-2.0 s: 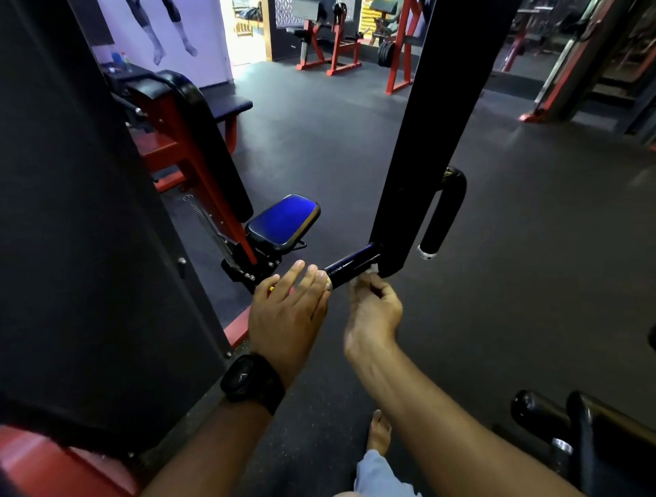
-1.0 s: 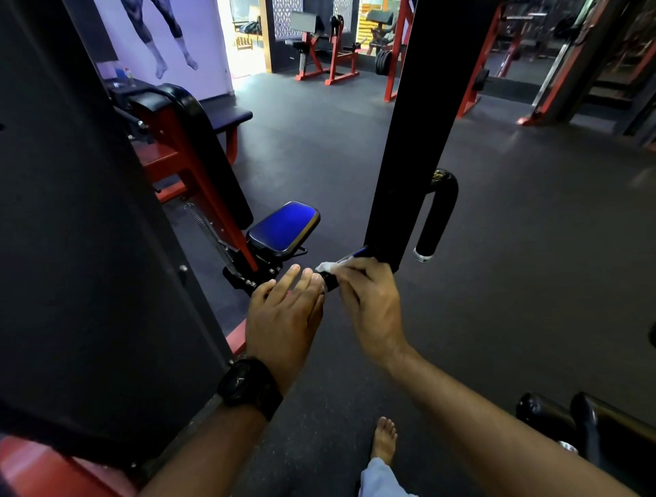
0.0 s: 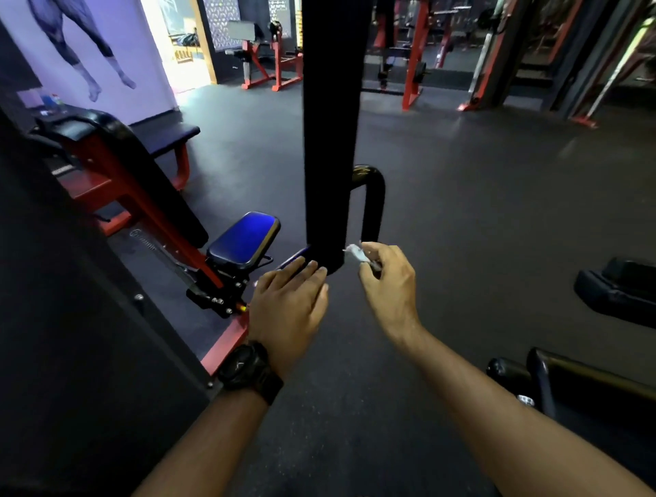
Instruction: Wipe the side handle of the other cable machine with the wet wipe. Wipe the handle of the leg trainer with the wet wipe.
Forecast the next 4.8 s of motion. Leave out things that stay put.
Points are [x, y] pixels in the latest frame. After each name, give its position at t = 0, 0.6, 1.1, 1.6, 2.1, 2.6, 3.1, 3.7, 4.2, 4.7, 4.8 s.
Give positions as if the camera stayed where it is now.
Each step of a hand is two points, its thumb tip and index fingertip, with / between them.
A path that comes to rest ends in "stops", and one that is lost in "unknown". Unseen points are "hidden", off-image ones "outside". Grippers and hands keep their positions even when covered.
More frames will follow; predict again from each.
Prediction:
crumpled white wet wipe: [358, 254] [504, 278] [535, 258] [544, 201] [652, 202] outside outside outside outside outside outside
left hand: [320, 285]/[320, 268] [461, 270]/[455, 260] [506, 229]/[504, 224] [519, 185]/[517, 184] [622, 178]/[632, 181] outside outside outside outside stops
right hand: [366, 264]/[362, 247] [512, 276]/[506, 276] [539, 258]/[537, 253] [545, 199]/[540, 203] outside/[652, 199] outside outside outside outside outside outside

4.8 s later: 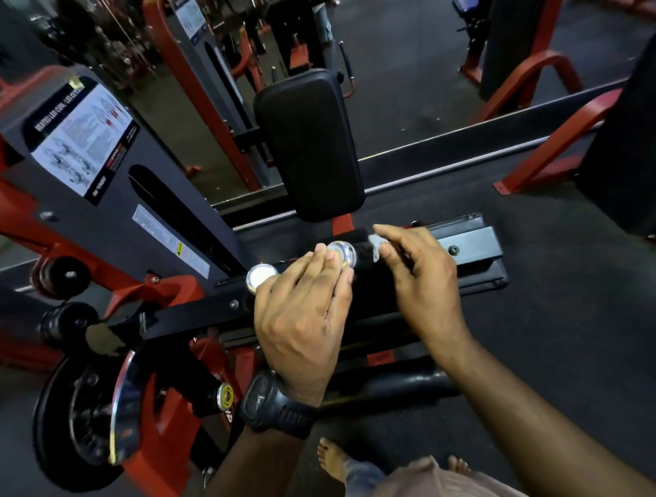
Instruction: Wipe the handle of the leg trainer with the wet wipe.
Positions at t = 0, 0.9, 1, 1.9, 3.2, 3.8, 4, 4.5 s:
crumpled white wet wipe: [377, 245] [415, 261] [417, 262] [361, 258] [374, 239] [362, 238] [366, 241] [396, 248]
right hand: [375, 246]/[369, 229] [425, 263]/[420, 253] [421, 264]/[418, 253] [369, 274]/[366, 265] [381, 241]/[368, 240] [361, 239]/[346, 241] [376, 238]/[361, 242] [420, 246]/[395, 248]

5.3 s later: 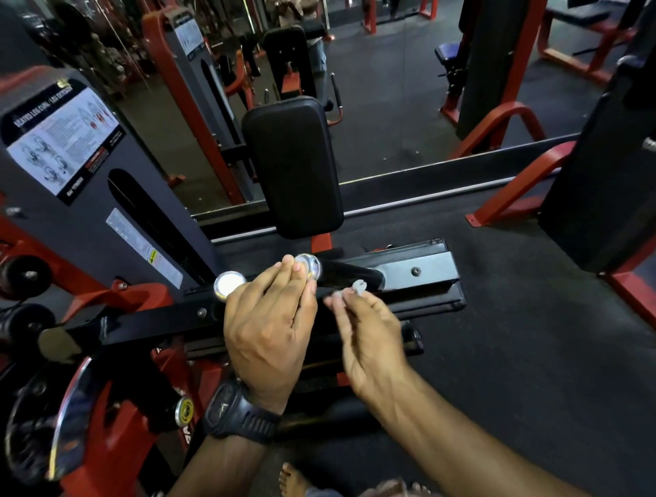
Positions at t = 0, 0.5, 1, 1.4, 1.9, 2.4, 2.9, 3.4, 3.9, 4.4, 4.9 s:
crumpled white wet wipe: [358, 287] [354, 266] [324, 246] [339, 254] [362, 260] [370, 294] [355, 295] [338, 294] [331, 255] [323, 252] [351, 261]
right hand: [343, 293]/[346, 286] [350, 275]/[352, 264] [322, 251]/[311, 255] [334, 256]/[322, 258] [369, 264]/[353, 265] [367, 294]/[370, 286] [343, 294]/[342, 280] [311, 291]/[309, 273] [329, 263]/[318, 241] [327, 255]/[308, 256] [371, 261]/[342, 269]

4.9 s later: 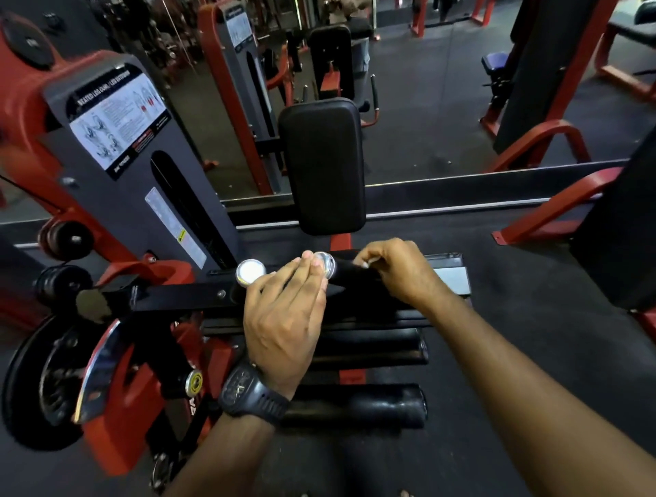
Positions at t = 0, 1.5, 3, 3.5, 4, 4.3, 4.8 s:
crumpled white wet wipe: [366, 263] [244, 306] [216, 274] [234, 280] [248, 300] hidden hidden
left hand: [315, 276]/[314, 260] [213, 302]/[219, 281] [228, 305]/[232, 282] [228, 304]/[233, 281] [227, 303]/[235, 281] [225, 303]/[234, 281] [222, 300]/[234, 282]
right hand: [385, 266]/[356, 270] [246, 314]/[244, 302] [207, 302]/[223, 272] [233, 293]/[235, 281] [256, 297]/[265, 292] [249, 300]/[257, 296] [259, 297]/[265, 290]

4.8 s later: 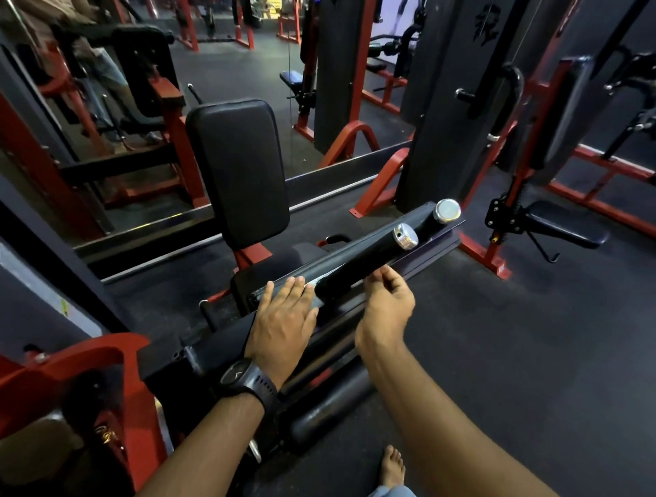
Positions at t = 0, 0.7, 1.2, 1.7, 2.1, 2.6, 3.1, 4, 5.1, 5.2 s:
left hand: [312, 305]/[307, 284] [305, 313]/[302, 287] [304, 310]/[298, 293] stops
right hand: [366, 276]/[365, 268] [342, 294]/[345, 288] [322, 285]/[321, 275] [334, 269]/[329, 254] [355, 263]/[354, 248] [393, 280]/[395, 267] [379, 266]/[374, 251] [340, 295]/[343, 288] [329, 292]/[327, 283] [332, 280]/[328, 268]

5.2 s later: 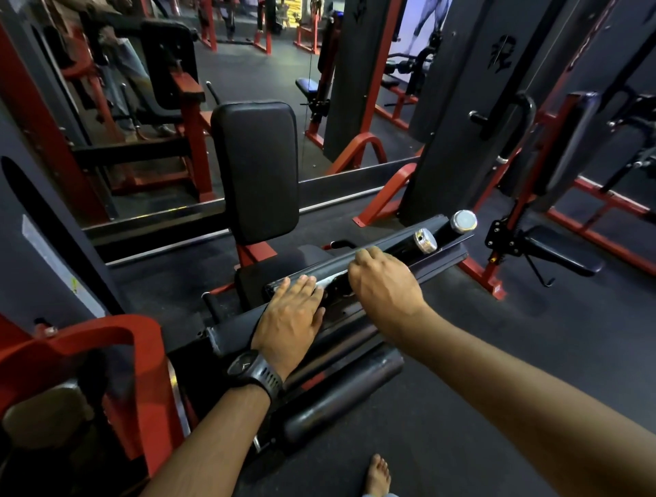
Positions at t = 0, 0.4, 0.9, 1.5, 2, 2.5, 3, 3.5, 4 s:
crumpled white wet wipe: hidden hidden hidden [403, 261] [375, 281] [354, 296] hidden hidden hidden
right hand: [352, 276]/[348, 265] [362, 272]/[358, 255] [398, 264]/[390, 252] [400, 262]/[406, 263] [375, 277]/[378, 279] [350, 300]/[351, 294] [348, 284]/[347, 278] [355, 260]/[351, 249] [406, 262]/[398, 250]

